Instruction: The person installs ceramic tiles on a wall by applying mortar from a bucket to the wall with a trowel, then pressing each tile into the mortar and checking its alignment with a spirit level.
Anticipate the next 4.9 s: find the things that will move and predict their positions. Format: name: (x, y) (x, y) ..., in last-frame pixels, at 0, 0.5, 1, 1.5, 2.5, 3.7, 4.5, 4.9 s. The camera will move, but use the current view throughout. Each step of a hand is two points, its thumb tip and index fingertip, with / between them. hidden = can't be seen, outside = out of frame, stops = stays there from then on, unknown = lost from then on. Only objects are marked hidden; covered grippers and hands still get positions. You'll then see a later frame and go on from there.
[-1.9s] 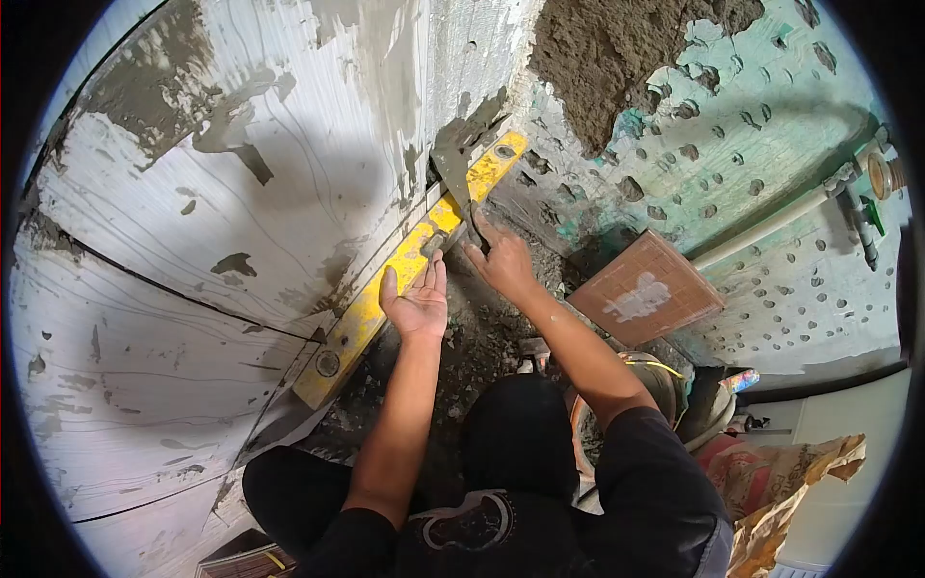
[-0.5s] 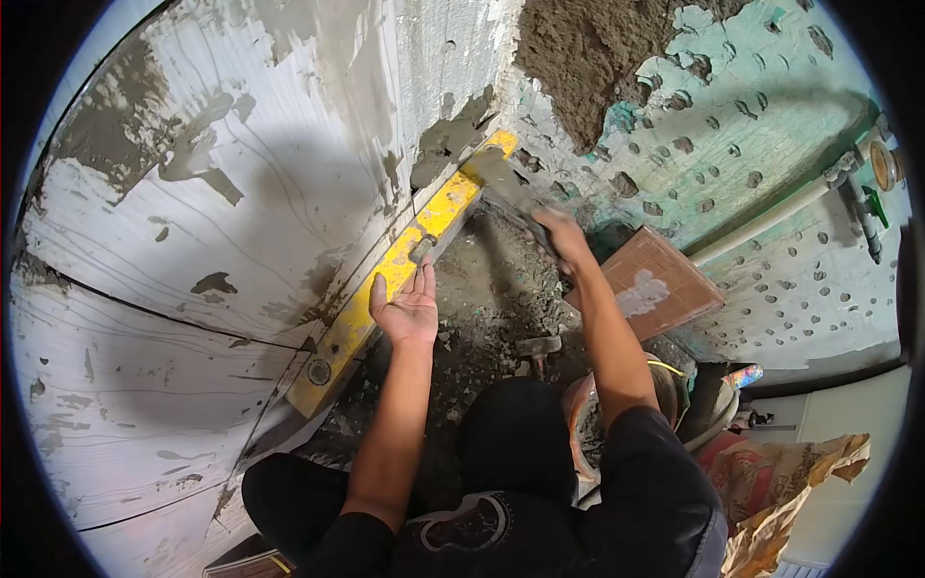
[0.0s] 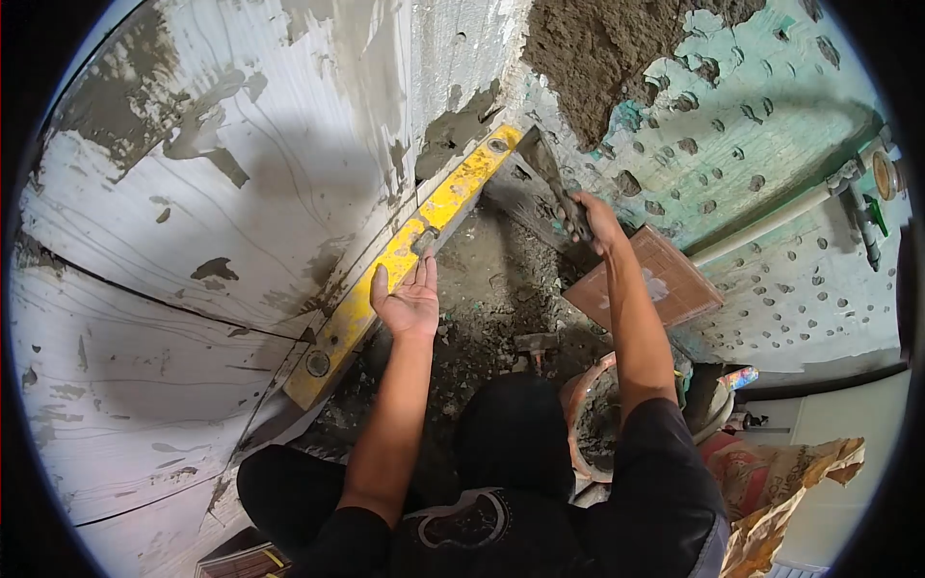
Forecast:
yellow spirit level: (406, 251) (400, 255) (403, 254) (404, 251) (401, 256) (393, 275) (382, 292) (383, 290)
mortar-covered trowel: (554, 181) (549, 162) (541, 170) (536, 130) (495, 142) (512, 135) (501, 143) (534, 140)
left hand: (378, 264)/(401, 244) (379, 265)/(401, 245) (378, 266)/(402, 246) (379, 265)/(402, 245) (377, 265)/(402, 245) (369, 295)/(388, 274) (358, 324)/(374, 301) (361, 319)/(378, 296)
right hand: (576, 192)/(562, 200) (574, 162)/(558, 174) (565, 173)/(547, 184) (556, 146)/(544, 159) (500, 155)/(490, 157) (518, 162)/(525, 148) (506, 169)/(518, 157) (550, 165)/(539, 174)

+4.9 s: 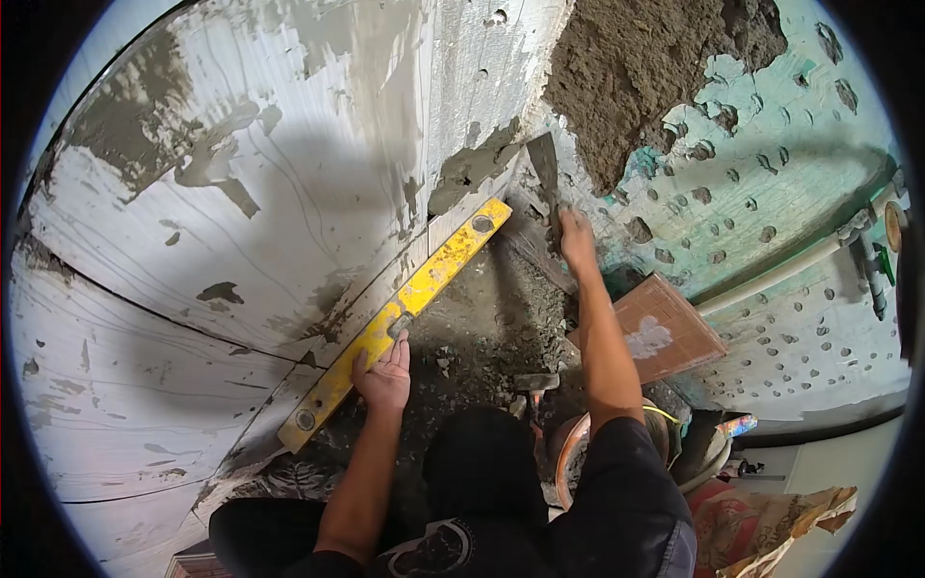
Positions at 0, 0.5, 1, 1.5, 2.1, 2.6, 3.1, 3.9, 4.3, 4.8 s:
yellow spirit level: (387, 321) (401, 302) (402, 296) (401, 296) (404, 291) (408, 289) stops
mortar-covered trowel: (549, 182) (538, 169) (544, 170) (541, 171) (479, 213) (460, 239) (467, 238) (534, 197) (536, 347) (606, 405)
left hand: (362, 347)/(382, 326) (380, 317)/(400, 297) (386, 299)/(407, 282) (383, 294)/(406, 278) (382, 293)/(409, 277) stops
right hand: (563, 209)/(552, 216) (546, 181)/(540, 198) (553, 174)/(541, 184) (548, 175)/(541, 185) (481, 227)/(473, 246) (465, 263)/(454, 270) (475, 276)/(482, 250) (520, 242)/(529, 232) (544, 372)/(558, 362) (621, 427)/(627, 404)

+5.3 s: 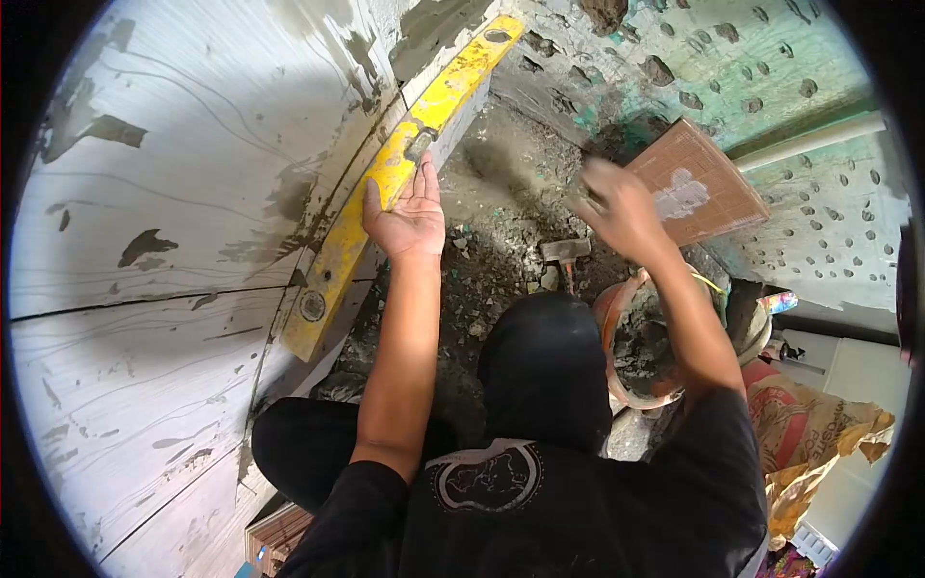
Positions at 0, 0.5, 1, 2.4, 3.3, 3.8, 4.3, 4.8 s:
yellow spirit level: (387, 168) (388, 168) (388, 168) (396, 162) (402, 154) stops
right hand: (573, 200)/(588, 187) (420, 99)/(413, 75) (405, 106)/(405, 81) (466, 175)/(477, 161) (452, 170)/(471, 143) (448, 170)/(467, 133) (474, 100)/(481, 93) (487, 55)/(483, 57)

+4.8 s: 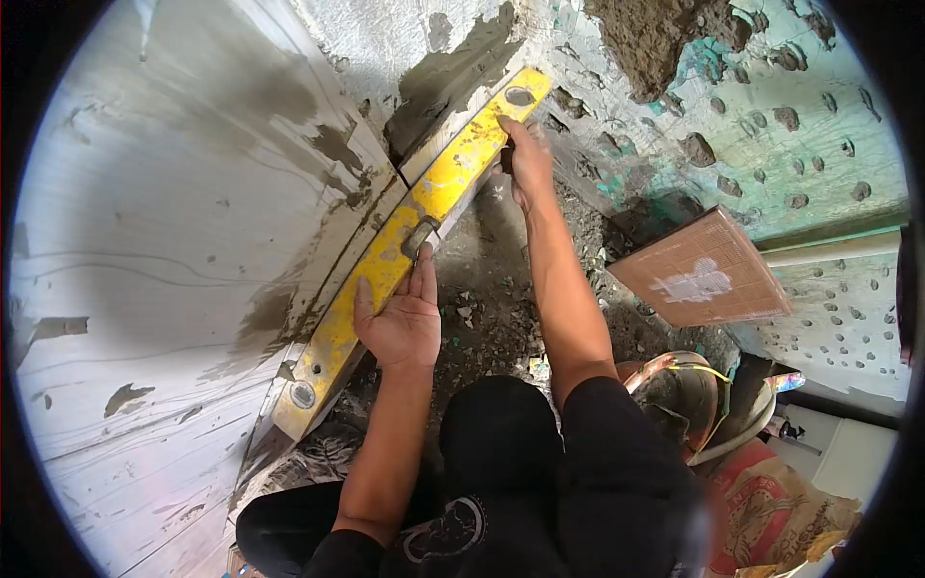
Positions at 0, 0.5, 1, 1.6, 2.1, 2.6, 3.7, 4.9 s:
yellow spirit level: (400, 243) (412, 258) (411, 261) (405, 268) (402, 271) (403, 266) (421, 246) (420, 246)
left hand: (360, 277)/(390, 244) (383, 278)/(402, 261) (375, 283)/(389, 267) (382, 282)/(391, 264) stops
right hand: (506, 120)/(502, 119) (496, 148)/(489, 150) (498, 146)/(492, 157) (407, 150)/(425, 170) (408, 149)/(421, 171) (412, 150)/(421, 171) (463, 211)/(456, 217) (470, 204)/(466, 204)

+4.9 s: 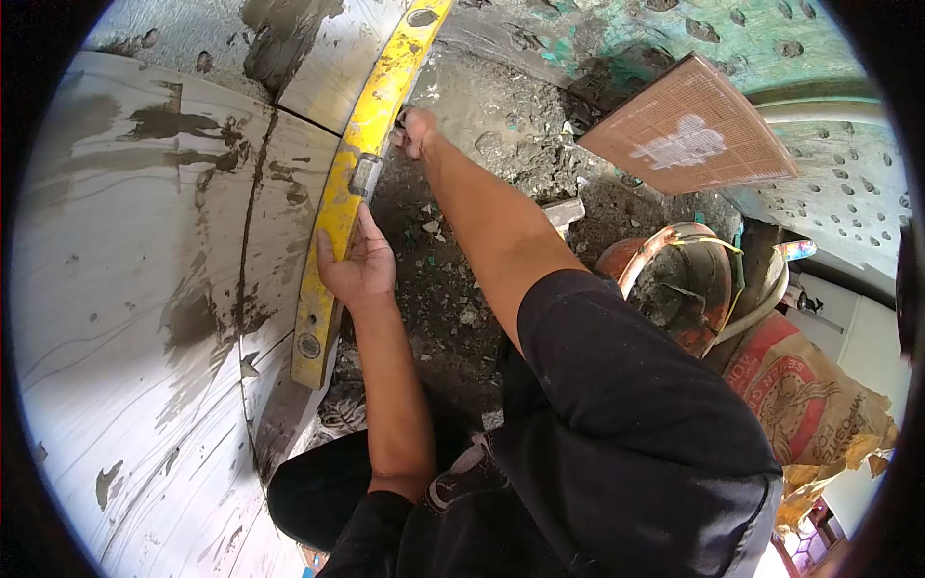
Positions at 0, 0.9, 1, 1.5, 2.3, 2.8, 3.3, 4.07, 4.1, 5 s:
yellow spirit level: (350, 176) (339, 197) stops
right hand: (403, 113)/(398, 114) (284, 67)/(324, 88) (289, 67)/(323, 79) (285, 67)/(322, 85) (290, 76)/(330, 80) (284, 76)/(342, 30) (297, 69)/(331, 46) (285, 75)/(336, 13) (286, 74)/(337, 13) (303, 59)/outside

